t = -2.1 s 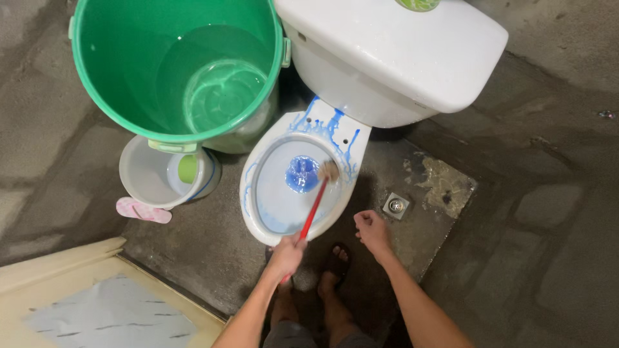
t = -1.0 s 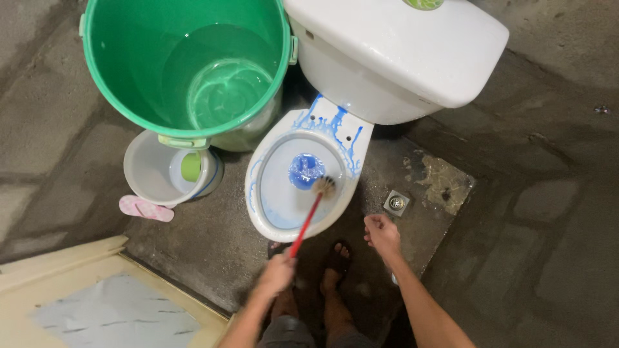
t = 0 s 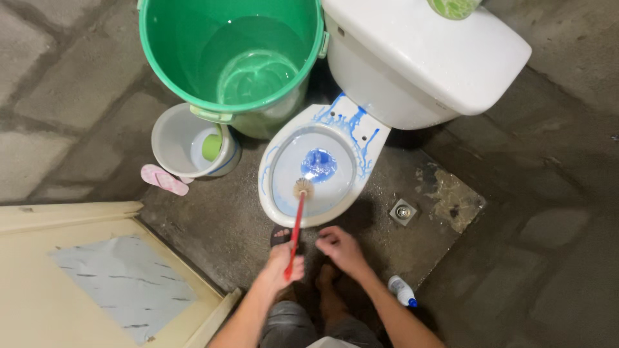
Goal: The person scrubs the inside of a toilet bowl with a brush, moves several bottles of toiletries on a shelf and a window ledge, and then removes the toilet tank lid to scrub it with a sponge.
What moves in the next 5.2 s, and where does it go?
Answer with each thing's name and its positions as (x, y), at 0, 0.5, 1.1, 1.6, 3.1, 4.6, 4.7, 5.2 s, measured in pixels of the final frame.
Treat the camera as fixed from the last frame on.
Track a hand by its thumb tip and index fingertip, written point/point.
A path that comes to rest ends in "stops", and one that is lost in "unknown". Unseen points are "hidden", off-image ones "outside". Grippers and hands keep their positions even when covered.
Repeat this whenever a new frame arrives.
red-handled toilet brush: (297, 228) (337, 213) (329, 217) (320, 190) (310, 193) (363, 183) (362, 176) (332, 179)
left hand: (291, 243)/(296, 249) (336, 230)/(340, 232) (357, 233)/(352, 224) (340, 209)/(334, 204) (322, 222)/(325, 209) (372, 186)/(364, 185) (374, 181)/(364, 179) (339, 185)/(334, 183)
right hand: (319, 243)/(321, 234) (334, 249)/(337, 229) (388, 220)/(388, 223) (347, 223)/(347, 213) (330, 236)/(331, 220) (384, 156)/(377, 176) (380, 152)/(374, 171) (362, 149)/(360, 164)

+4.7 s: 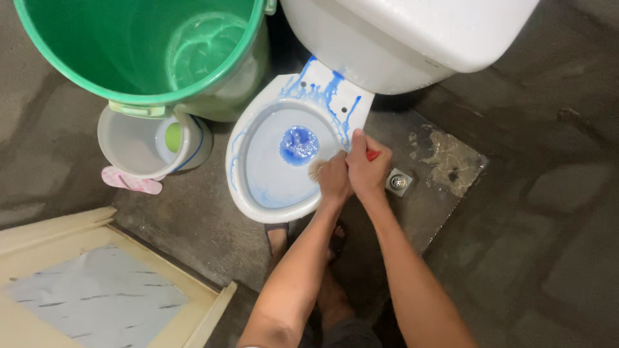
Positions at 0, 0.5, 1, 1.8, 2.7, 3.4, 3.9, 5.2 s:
red-handled toilet brush: (342, 164) (309, 169) (257, 203) (261, 199) (293, 186) (301, 187) (299, 207) (290, 175)
left hand: (359, 166)/(348, 164) (320, 173)/(314, 170) (260, 205)/(264, 210) (242, 209)/(248, 207) (292, 190)/(296, 186) (302, 182)/(303, 183) (302, 208)/(302, 215) (292, 170)/(296, 173)
right hand: (358, 136)/(353, 160) (338, 131)/(338, 151) (223, 246)/(238, 214) (321, 207)/(320, 213) (335, 204)/(332, 211) (345, 201)/(342, 208) (344, 198)/(343, 205) (329, 201)/(326, 208)

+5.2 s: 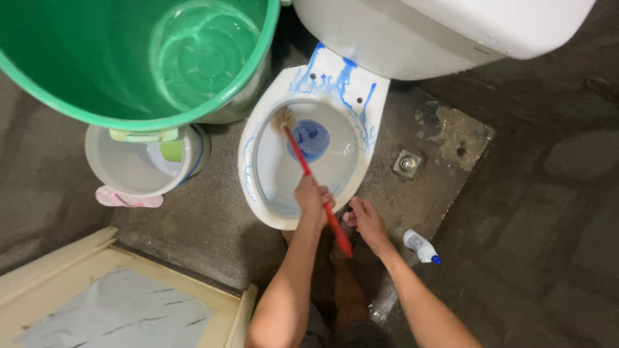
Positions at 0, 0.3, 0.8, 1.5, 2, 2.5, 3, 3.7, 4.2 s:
red-handled toilet brush: (311, 181) (319, 184) (284, 200) (334, 208) (311, 210) (332, 186) (314, 232) (316, 203) (281, 195)
left hand: (312, 175)/(317, 178) (321, 181)/(324, 175) (288, 203)/(288, 206) (344, 216)/(333, 204) (315, 243)/(300, 223) (331, 202)/(336, 204) (306, 256)/(306, 243) (315, 220)/(317, 212) (278, 209)/(288, 211)
right hand: (355, 201)/(350, 208) (353, 202)/(348, 208) (354, 203)/(349, 209) (379, 209)/(374, 215) (381, 208)/(376, 215) (373, 210)/(368, 217) (361, 208)/(356, 216) (351, 204)/(347, 211) (349, 204)/(344, 210)

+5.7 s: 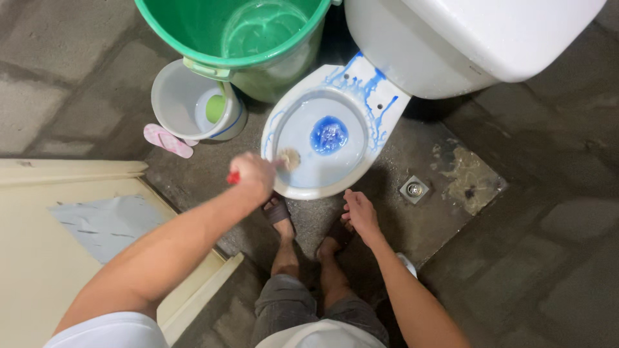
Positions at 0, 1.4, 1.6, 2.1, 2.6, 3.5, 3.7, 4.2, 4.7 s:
red-handled toilet brush: (263, 169) (287, 197) (294, 191) (295, 191) (288, 190) (298, 194) (291, 187) (299, 189) (304, 159)
left hand: (256, 185)/(257, 172) (278, 211)/(280, 209) (277, 212)/(281, 206) (277, 209)/(284, 204) (273, 206)/(276, 203) (281, 222)/(283, 208) (278, 206)/(277, 204) (297, 204)/(291, 189) (290, 185)/(290, 164)
right hand: (348, 192)/(344, 200) (353, 200)/(350, 209) (351, 201)/(348, 210) (342, 196)/(338, 205) (343, 194)/(339, 204) (355, 207)/(351, 215) (358, 208)/(354, 215) (358, 207)/(354, 216) (352, 202)/(347, 212)

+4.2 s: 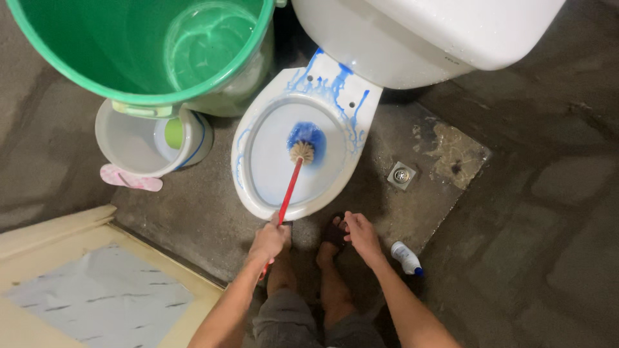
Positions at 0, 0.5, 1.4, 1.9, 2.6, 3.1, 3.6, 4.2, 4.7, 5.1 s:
red-handled toilet brush: (283, 209) (282, 175) (279, 165) (293, 180) (287, 176) (256, 221) (276, 227) (274, 160) (276, 208) (270, 163)
left hand: (284, 226)/(275, 210) (273, 207)/(268, 183) (270, 188)/(270, 169) (285, 204)/(294, 203) (291, 203)/(295, 195) (238, 252)/(241, 242) (261, 257)/(266, 242) (259, 187)/(261, 175) (260, 235)/(261, 230) (266, 179)/(273, 180)
right hand: (348, 213)/(346, 221) (341, 208)/(338, 218) (338, 200)/(334, 209) (339, 207)/(336, 215) (347, 209)/(345, 216) (355, 206)/(353, 213) (359, 204)/(358, 211) (342, 190)/(343, 201) (339, 187)/(339, 201) (340, 191)/(339, 205)

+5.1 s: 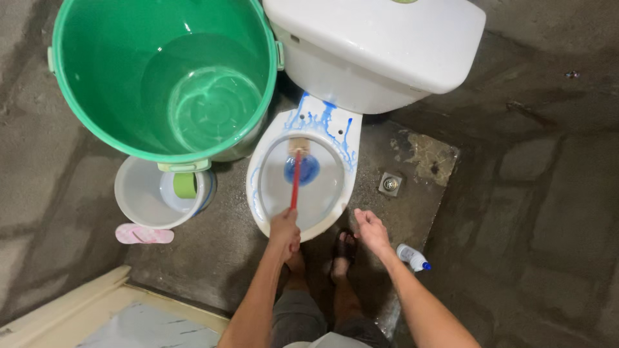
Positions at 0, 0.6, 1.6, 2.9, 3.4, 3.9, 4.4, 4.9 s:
red-handled toilet brush: (294, 196) (303, 199) (299, 194) (290, 187) (304, 189) (299, 190) (289, 244) (288, 253)
left hand: (294, 210)/(298, 210) (303, 218)/(302, 215) (301, 219)/(292, 205) (283, 210)/(278, 193) (303, 206)/(298, 191) (300, 222)/(294, 208) (290, 283)/(282, 262) (285, 275)/(280, 271)
right hand: (357, 210)/(358, 222) (350, 209)/(350, 220) (350, 218)/(348, 229) (341, 217)/(340, 226) (341, 218)/(341, 227) (341, 211)/(341, 220) (354, 215)/(359, 225) (349, 219)/(353, 226)

